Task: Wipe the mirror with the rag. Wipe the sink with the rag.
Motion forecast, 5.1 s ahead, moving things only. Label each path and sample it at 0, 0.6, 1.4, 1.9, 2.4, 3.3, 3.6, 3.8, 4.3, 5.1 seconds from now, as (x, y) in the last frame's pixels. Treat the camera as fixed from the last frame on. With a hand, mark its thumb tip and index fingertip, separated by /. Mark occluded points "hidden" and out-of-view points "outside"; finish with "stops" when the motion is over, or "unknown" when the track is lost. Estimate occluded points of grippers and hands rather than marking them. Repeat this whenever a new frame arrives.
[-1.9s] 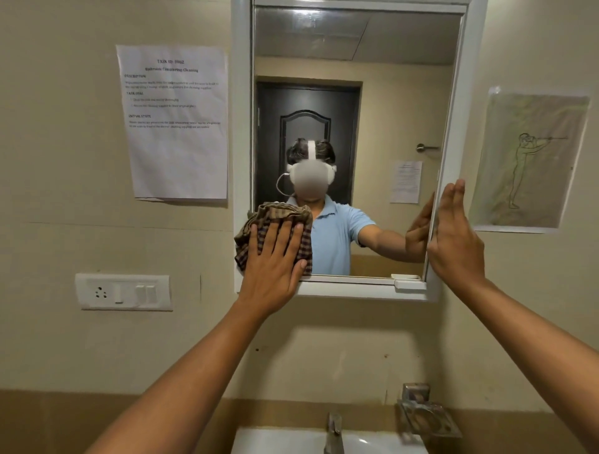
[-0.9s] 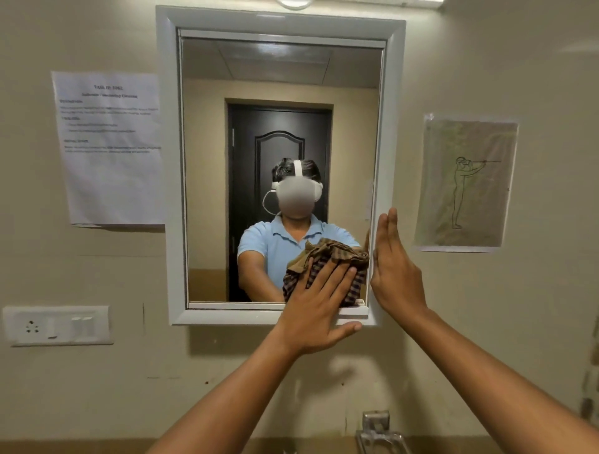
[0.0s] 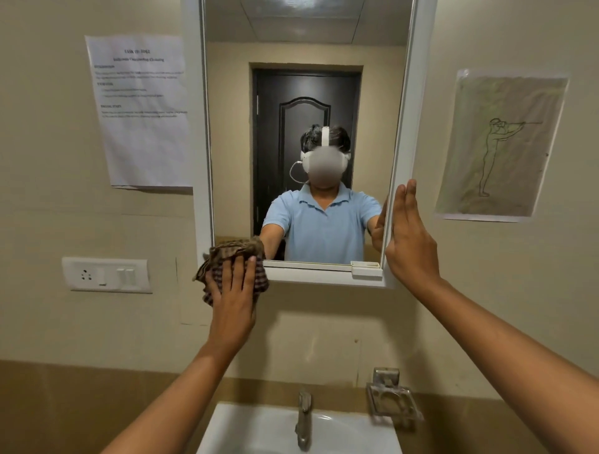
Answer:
dark brown checkered rag: (232, 269) (354, 302) (278, 424) (237, 409) (233, 436) (227, 418) (272, 423) (275, 432) (328, 448) (359, 438)
left hand: (246, 294)/(248, 254) (377, 320)/(356, 286) (281, 405)/(276, 396) (241, 415)/(243, 399) outside/(245, 430) (253, 426)/(237, 401) (296, 436)/(285, 407) (299, 449)/(289, 419) outside/(338, 437) (386, 451)/(372, 420)
right hand: (387, 231)/(403, 186) (406, 272)/(399, 219) (363, 418)/(358, 383) (333, 453)/(334, 421) outside/(328, 434) (335, 446)/(338, 429) outside/(347, 429) outside/(360, 429) outside/(378, 434) outside/(393, 446)

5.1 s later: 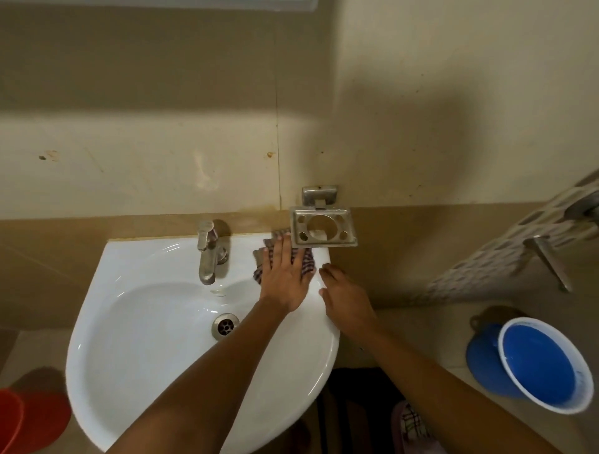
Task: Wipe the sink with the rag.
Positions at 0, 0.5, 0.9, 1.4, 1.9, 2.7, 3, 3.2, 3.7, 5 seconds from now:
dark brown checkered rag: (284, 259) (304, 257) (319, 293) (292, 391) (252, 416) (252, 427) (200, 446) (168, 450) (115, 425) (127, 346)
left hand: (313, 269)/(301, 240) (329, 269)/(326, 241) (343, 317)/(336, 283) (320, 433)/(306, 363) (278, 442)/(278, 389) (276, 449)/(269, 398) outside/(219, 422) outside/(191, 425) outside/(142, 409) (143, 378)/(155, 338)
right hand: (322, 286)/(320, 263) (340, 307)/(335, 301) (353, 323)/(343, 320) (338, 366)/(330, 350) (328, 396)/(320, 378) (305, 408)/(295, 380) (281, 424)/(279, 408) (267, 431)/(267, 414) (210, 431)/(226, 408) (212, 402)/(242, 380)

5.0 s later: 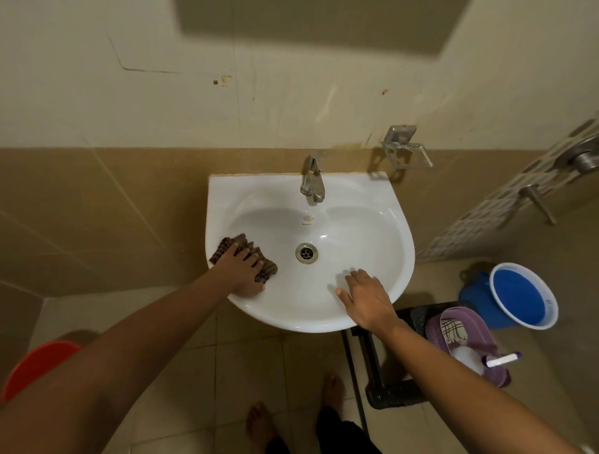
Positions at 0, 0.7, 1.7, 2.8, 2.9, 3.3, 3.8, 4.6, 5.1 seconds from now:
dark brown checkered rag: (243, 259) (322, 278) (275, 248) (316, 216) (304, 219) (251, 220) (238, 192) (322, 205) (387, 213)
left hand: (264, 281)/(260, 256) (346, 286)/(333, 268) (292, 249)/(271, 235) (303, 213)/(317, 206) (292, 214)/(301, 206) (236, 211)/(234, 208) (259, 195)/(250, 179) (339, 217)/(335, 200) (400, 229)/(401, 211)
right hand: (338, 286)/(346, 278) (381, 259)/(377, 247) (380, 252)/(370, 240) (387, 259)/(376, 241) (385, 258)/(374, 241) (375, 248)/(364, 235) (376, 253)/(368, 238) (402, 254)/(389, 232) (420, 232)/(414, 222)

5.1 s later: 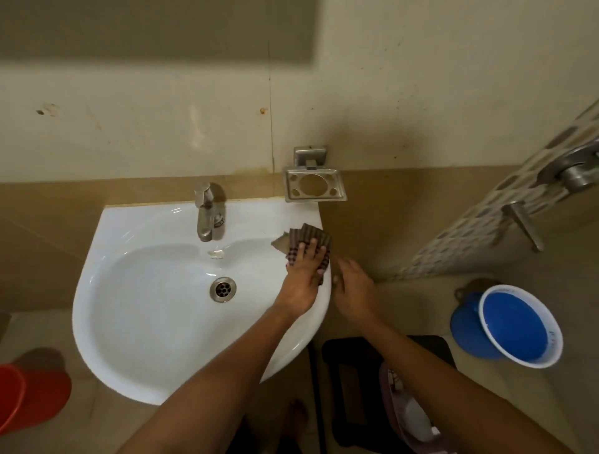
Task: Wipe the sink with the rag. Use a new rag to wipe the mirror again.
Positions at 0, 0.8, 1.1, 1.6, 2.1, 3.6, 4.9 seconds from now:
dark brown checkered rag: (304, 248) (231, 331) (178, 352) (204, 369) (355, 391) (421, 397) (392, 420)
cream plaid rag: (395, 381) (395, 381) (395, 381) (395, 381) (395, 381) (395, 381) (416, 381)
left hand: (317, 267)/(322, 245) (208, 308)/(233, 302) (164, 349)/(194, 316) (187, 327)/(208, 325) (333, 373)/(340, 357) (448, 386)/(446, 385) (410, 381)/(407, 371)
right hand: (336, 274)/(332, 260) (265, 285)/(260, 289) (193, 325)/(197, 322) (227, 368)/(230, 349) (380, 396)/(387, 363) (431, 399)/(433, 391) (402, 431)/(406, 427)

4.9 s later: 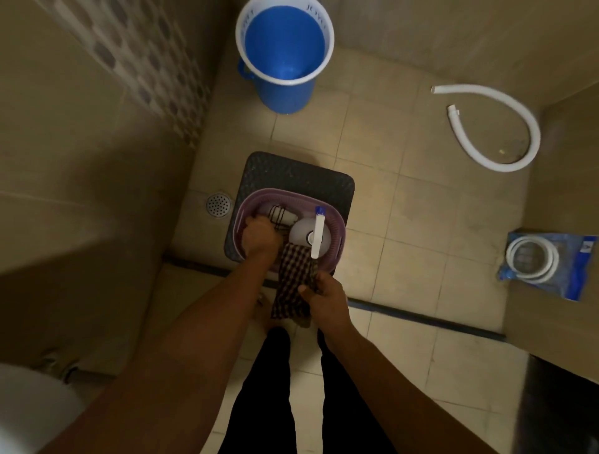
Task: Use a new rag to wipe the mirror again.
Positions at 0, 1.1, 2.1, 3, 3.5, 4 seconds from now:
dark brown checkered rag: (295, 283) (271, 223) (269, 218) (267, 327) hidden hidden
cream plaid rag: (279, 218) (232, 222) (235, 231) (222, 252) (109, 415) outside
left hand: (272, 232)/(264, 225) (218, 226)/(220, 211) (223, 236)/(227, 221) (194, 231)/(228, 223) outside outside
right hand: (302, 289)/(301, 281) (268, 225)/(272, 226) (265, 235)/(264, 234) (200, 258)/(194, 250) outside/(53, 442) outside

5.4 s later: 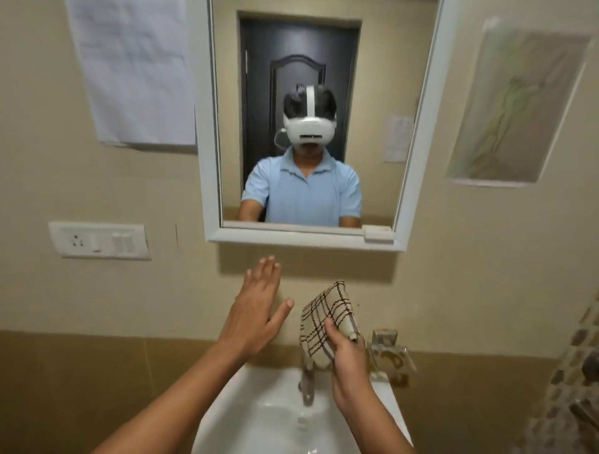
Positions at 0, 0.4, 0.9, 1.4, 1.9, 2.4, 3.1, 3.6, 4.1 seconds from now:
cream plaid rag: (328, 324) (361, 209) outside outside outside outside outside outside outside
left hand: (293, 299)/(277, 260) (274, 187)/(256, 142) (235, 34)/outside (204, 11)/outside (204, 10)/outside (204, 17)/outside (201, 9)/outside (203, 41)/outside (200, 71)/(192, 5)
right hand: (319, 318)/(331, 313) (357, 206)/(369, 195) (392, 24)/outside outside (241, 1)/outside outside outside (216, 23)/outside (285, 38)/outside

